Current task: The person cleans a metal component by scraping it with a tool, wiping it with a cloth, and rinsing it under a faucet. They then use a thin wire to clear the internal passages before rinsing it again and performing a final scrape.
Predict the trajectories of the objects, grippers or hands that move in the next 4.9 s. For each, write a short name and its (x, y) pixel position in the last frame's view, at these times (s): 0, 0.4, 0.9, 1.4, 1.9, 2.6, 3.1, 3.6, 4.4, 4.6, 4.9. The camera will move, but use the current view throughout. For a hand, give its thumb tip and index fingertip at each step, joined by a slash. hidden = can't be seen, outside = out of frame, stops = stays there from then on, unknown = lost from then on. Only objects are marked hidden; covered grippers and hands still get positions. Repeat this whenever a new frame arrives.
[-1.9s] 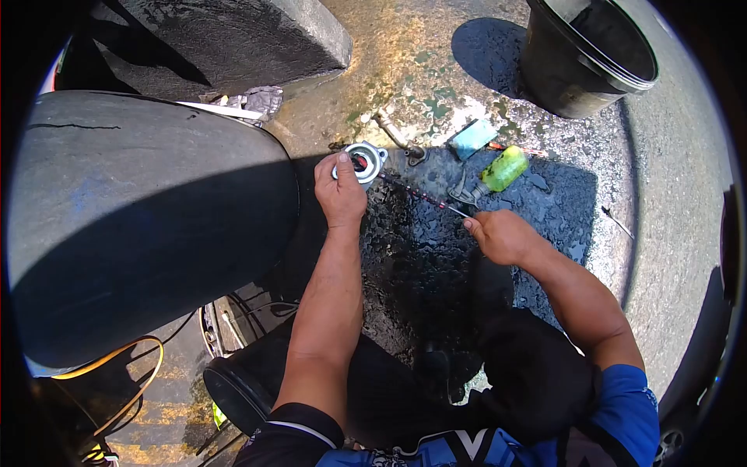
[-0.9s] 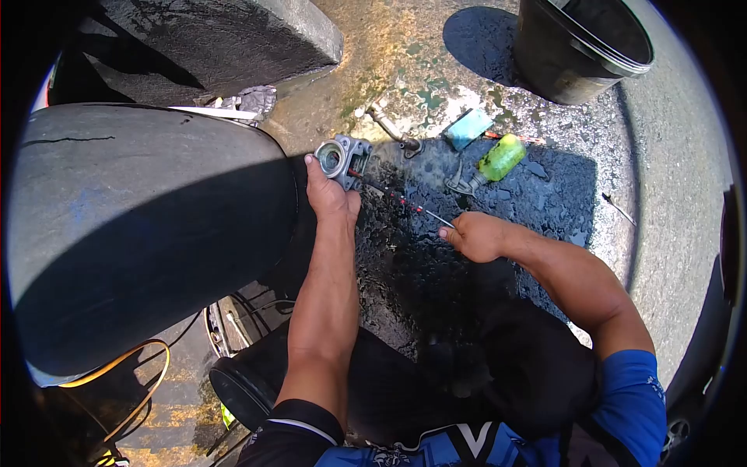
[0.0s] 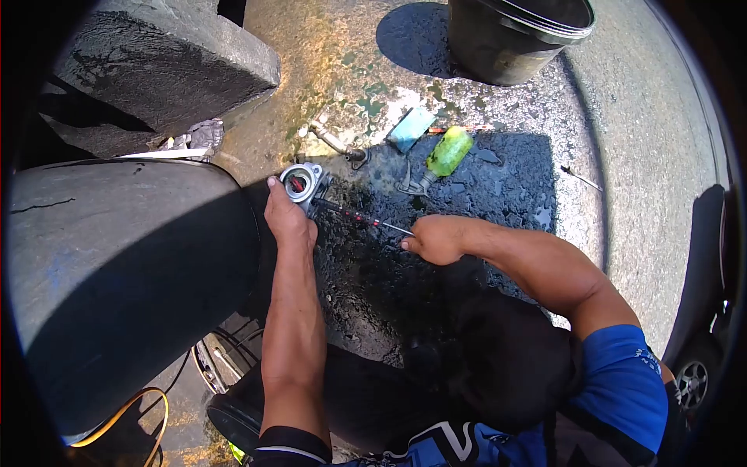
silver metal valve housing: (305, 186) (300, 186) (294, 189) (297, 188) (300, 192) (251, 209) (286, 189) (294, 189) (309, 185) stops
long thin brush tool with blue handle: (376, 222) (376, 223) (372, 218) (376, 223) (383, 212) (462, 147) (511, 159) stops
green spray bottle: (445, 156) (445, 156) (445, 156) (445, 156) (445, 156) (446, 153) (447, 150) (409, 203) (386, 221) stops
left hand: (266, 182)/(288, 172) (264, 182)/(287, 175) (260, 186)/(286, 180) (261, 183)/(287, 178) (277, 181)/(293, 186) (225, 218)/(237, 197) (286, 192)/(283, 175) (297, 202)/(285, 178) (311, 203)/(299, 175) stops
right hand: (402, 242)/(432, 252) (406, 243)/(433, 250) (404, 241)/(427, 245) (405, 240)/(428, 243) (416, 231)/(430, 230) (492, 184)/(503, 182) (448, 178)/(428, 158) (385, 210)/(367, 189) (346, 219)/(341, 202) (348, 221)/(341, 209) (348, 222)/(346, 209)

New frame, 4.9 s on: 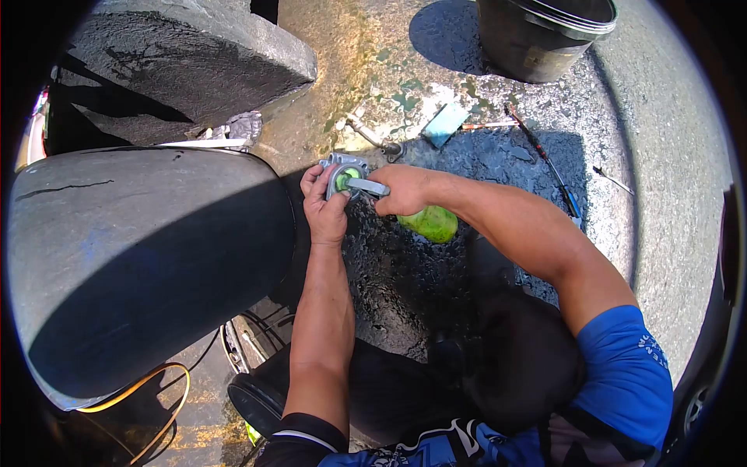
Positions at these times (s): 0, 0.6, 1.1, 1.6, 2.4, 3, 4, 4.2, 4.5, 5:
silver metal valve housing: (344, 176) (317, 183) (346, 185) (322, 184) (337, 176) (355, 178) (366, 183) (362, 180) (354, 181) (356, 185)
green spray bottle: (420, 216) (518, 170) stops
thin metal wire: hidden hidden hidden hidden hidden (409, 192) (406, 200) (402, 195) (400, 204) (397, 201)
left hand: (345, 194)/(337, 168) (293, 190)/(307, 168) (328, 185)/(342, 169) (298, 187)/(313, 171) (309, 179)/(330, 159) (333, 178)/(349, 162) (338, 181)/(358, 160) (333, 179)/(354, 159) (326, 177)/(349, 157) (325, 182)/(348, 161)
right hand: (380, 210)/(378, 198) (470, 179)/(449, 157) (386, 222)/(363, 198) (542, 201)/(542, 198) (532, 241)/(536, 233) (433, 194)/(451, 205) (418, 203)/(442, 231) (415, 205)/(445, 222) (418, 208)/(447, 237) (413, 215)/(441, 229)

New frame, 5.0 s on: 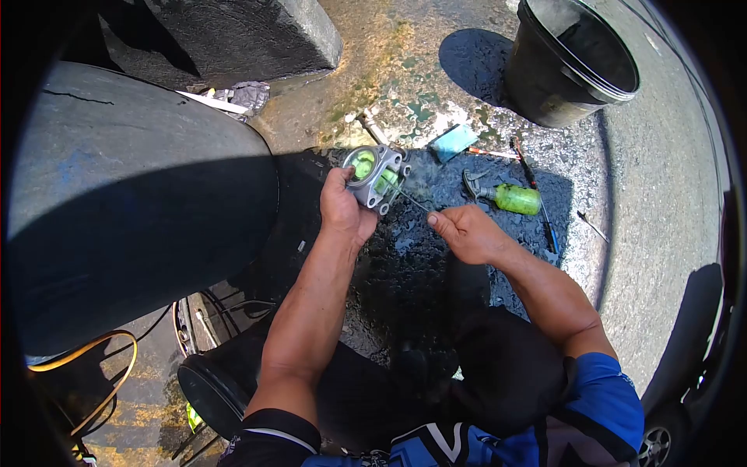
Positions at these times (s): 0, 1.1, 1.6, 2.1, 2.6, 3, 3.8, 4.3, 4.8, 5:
silver metal valve housing: (376, 176) (342, 168) (222, 270) (198, 428) outside outside outside stops
thin metal wire: (413, 201) hidden hidden (232, 343) (160, 450) outside outside stops
left hand: (346, 165)/(373, 151) (322, 164)/(341, 152) (205, 270)/(217, 254) (199, 434)/(193, 421) outside outside outside stops
right hand: (429, 218)/(448, 237) (459, 198)/(478, 209) (371, 222)/(377, 214) (246, 350)/(256, 349) (169, 458)/(174, 456) outside outside outside outside outside

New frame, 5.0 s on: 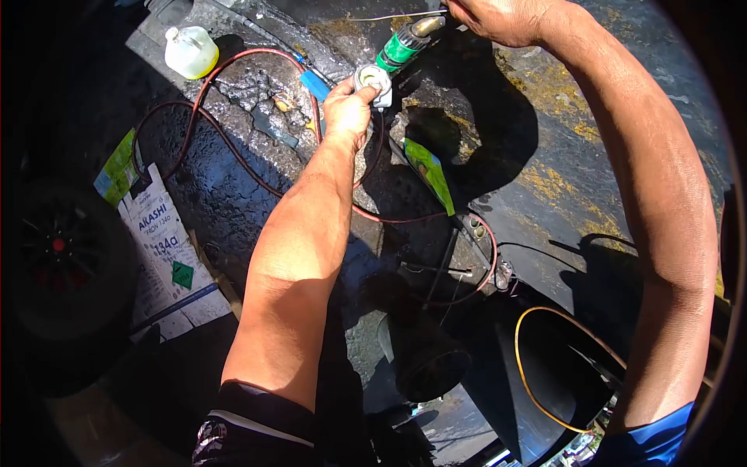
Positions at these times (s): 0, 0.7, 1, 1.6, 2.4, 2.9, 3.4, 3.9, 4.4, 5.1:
silver metal valve housing: (373, 85) (368, 98) (380, 86) (362, 99) (361, 97) (334, 111) (336, 129) (355, 100) (367, 110) (365, 104)
thin metal wire: (399, 15) (391, 22) (387, 19) (430, 10) (418, 6) (453, 10) (434, 11) (415, 126) (384, 142) (383, 130)
left hand: (375, 88)/(370, 74) (360, 91)/(365, 87) (375, 84)/(365, 80) (339, 101)/(361, 89) (351, 89)/(364, 78) (304, 112)/(327, 97) (304, 122)/(329, 105) (324, 88)/(353, 79) (338, 92)/(369, 88) (337, 83)/(366, 81)
right hand: (455, 2)/outside (439, 16)/(465, 0) (432, 21)/outside (435, 30)/outside (486, 9)/outside (483, 23)/(465, 3) (458, 24)/(451, 2) (442, 159)/(438, 151) (399, 151)/(406, 169) (390, 142)/(396, 163)

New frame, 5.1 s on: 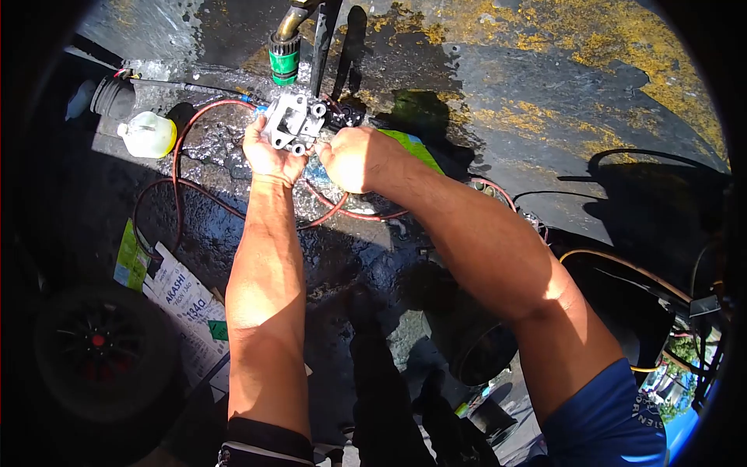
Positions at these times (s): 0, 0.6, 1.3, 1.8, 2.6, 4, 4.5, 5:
silver metal valve housing: (294, 123) (302, 118) (237, 164) (244, 174) (296, 137) (317, 102) (291, 109) (296, 103)
thin metal wire: (313, 141) (321, 137) (284, 116) (261, 104) (272, 68) hidden hidden hidden
left hand: (259, 116)/(285, 102) (264, 110)/(287, 94) (222, 167)/(228, 148) (224, 183)/(231, 155) (263, 120)/(293, 108) (310, 97)/(304, 80) (273, 114)/(293, 93) (286, 110)/(293, 90)
right hand: (321, 149)/(342, 166) (328, 146)/(348, 161) (264, 93)/(255, 91) (246, 119)/(259, 132) (281, 95)/(283, 98) outside outside outside/(302, 2)

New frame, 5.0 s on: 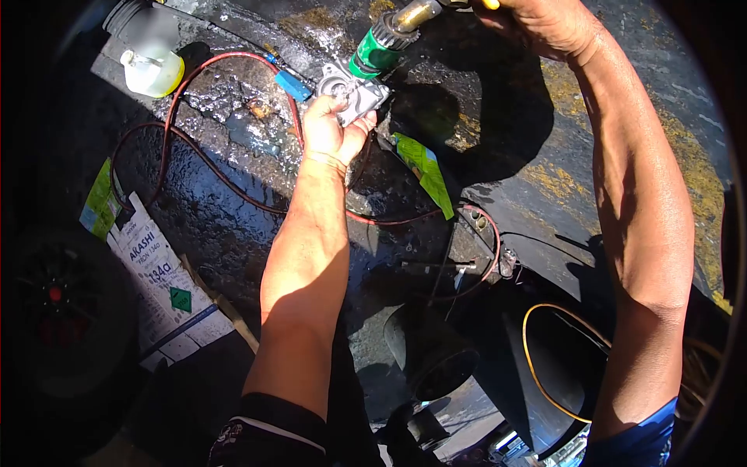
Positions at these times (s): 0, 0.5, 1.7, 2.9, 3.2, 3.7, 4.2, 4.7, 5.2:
silver metal valve housing: (351, 92) (351, 72) (329, 105) (298, 154) (331, 113) (337, 178) (344, 244) (466, 387) (495, 430)
thin metal wire: hidden hidden (414, 158) (371, 89) (498, 84) (506, 283) (493, 356) (485, 387) hidden
yellow faucet handle: (488, 4) outside hidden hidden outside hidden hidden hidden hidden
left hand: (339, 98)/(351, 76) (377, 97)/(323, 64) (291, 106)/(330, 93) (264, 151)/(285, 131) (293, 101)/(323, 89) unknown
right hand: outside outside/(473, 3) (404, 188)/(395, 183) (371, 118)/(375, 122) (487, 116)/(482, 96) unknown

